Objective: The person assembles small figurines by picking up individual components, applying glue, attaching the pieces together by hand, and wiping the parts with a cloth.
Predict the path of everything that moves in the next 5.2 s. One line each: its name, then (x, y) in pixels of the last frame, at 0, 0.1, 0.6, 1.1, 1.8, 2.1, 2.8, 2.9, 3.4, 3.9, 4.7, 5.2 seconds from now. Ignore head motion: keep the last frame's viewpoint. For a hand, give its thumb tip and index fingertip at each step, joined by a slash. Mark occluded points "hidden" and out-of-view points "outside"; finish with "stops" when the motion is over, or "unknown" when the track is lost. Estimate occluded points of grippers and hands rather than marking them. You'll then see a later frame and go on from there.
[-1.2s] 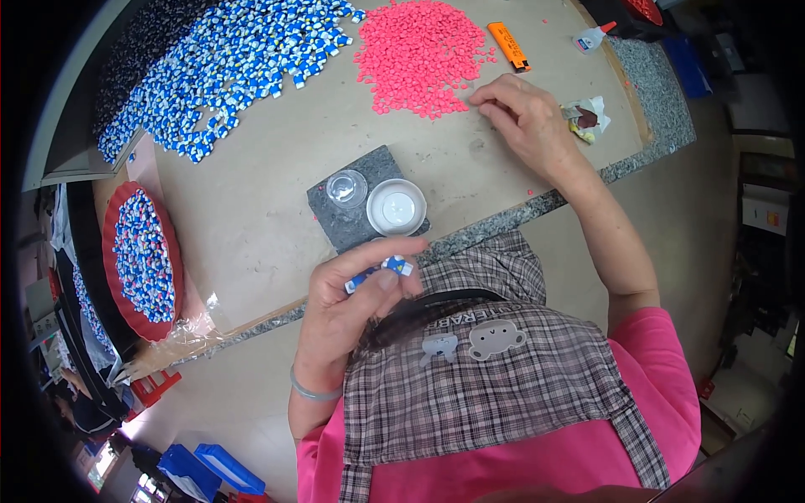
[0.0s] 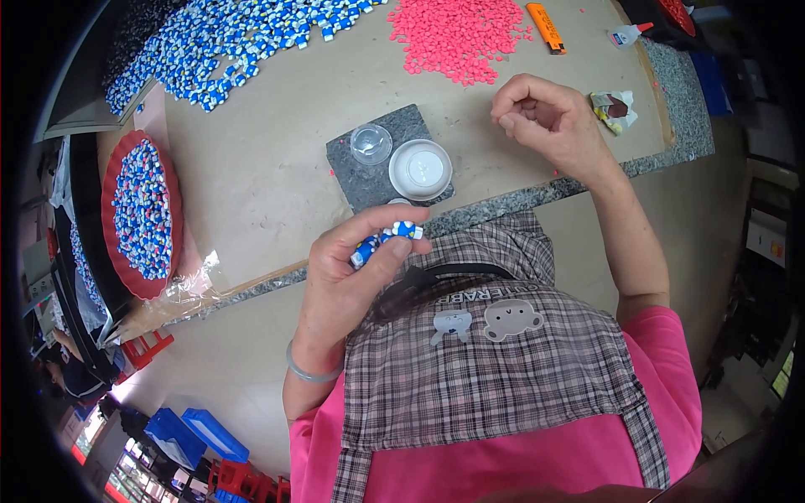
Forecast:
bunch of blue and white figurines: (385, 238) (385, 241) (376, 249) (391, 248) (384, 245) (381, 245) (381, 244) (381, 244) (381, 245) (388, 238) (426, 219) (448, 215)
small pink piece: hidden hidden hidden hidden hidden hidden (458, 168) (457, 168) (451, 169) (465, 172) (464, 206) hidden
left hand: (403, 242)/(418, 212) (404, 247)/(419, 218) (396, 255)/(410, 226) (411, 255)/(414, 226) (404, 254)/(407, 222) (401, 250)/(405, 223) (400, 250)/(404, 221) (399, 249)/(404, 221) (400, 250)/(407, 222) (404, 242)/(417, 213) (446, 216)/(456, 184) (455, 216)/(467, 192)
right hand: (506, 118)/(503, 117) (499, 129)/(492, 129) (488, 143)/(473, 139) (482, 161)/(470, 158) (463, 171)/(465, 167) (465, 166)/(464, 161) (466, 166)/(462, 157) (465, 166)/(469, 154) (459, 167)/(469, 152) (473, 168)/(485, 148) (476, 199)/(496, 173) (474, 205)/(493, 184)

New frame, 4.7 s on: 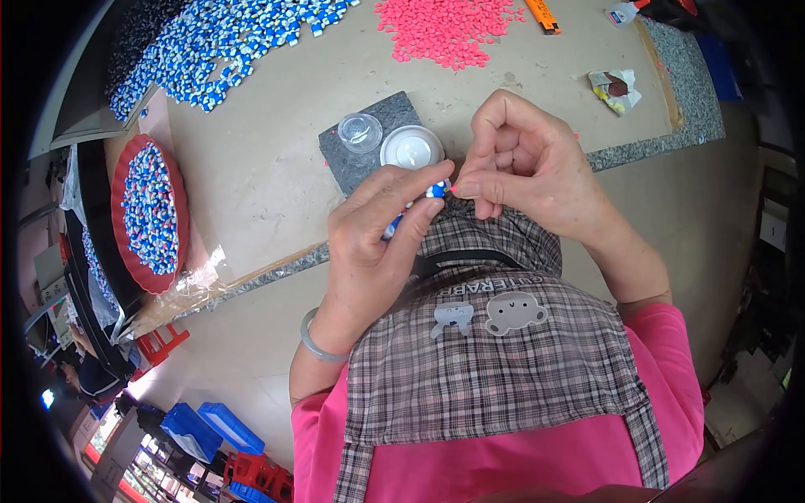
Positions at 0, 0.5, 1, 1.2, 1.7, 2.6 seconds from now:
bunch of blue and white figurines: (415, 204) (436, 198) (438, 202) (436, 200) (425, 208) (403, 205)
left hand: (436, 200)/(444, 167) (445, 199)/(455, 174) (445, 201)/(456, 176) (442, 199)/(454, 174) (453, 213)/(464, 183) (424, 206)/(427, 192)
right hand: (464, 181)/(483, 154) (463, 187)/(480, 164) (459, 193)/(480, 168) (456, 192)/(490, 160) (457, 201)/(486, 159) (621, 84)/(617, 86)

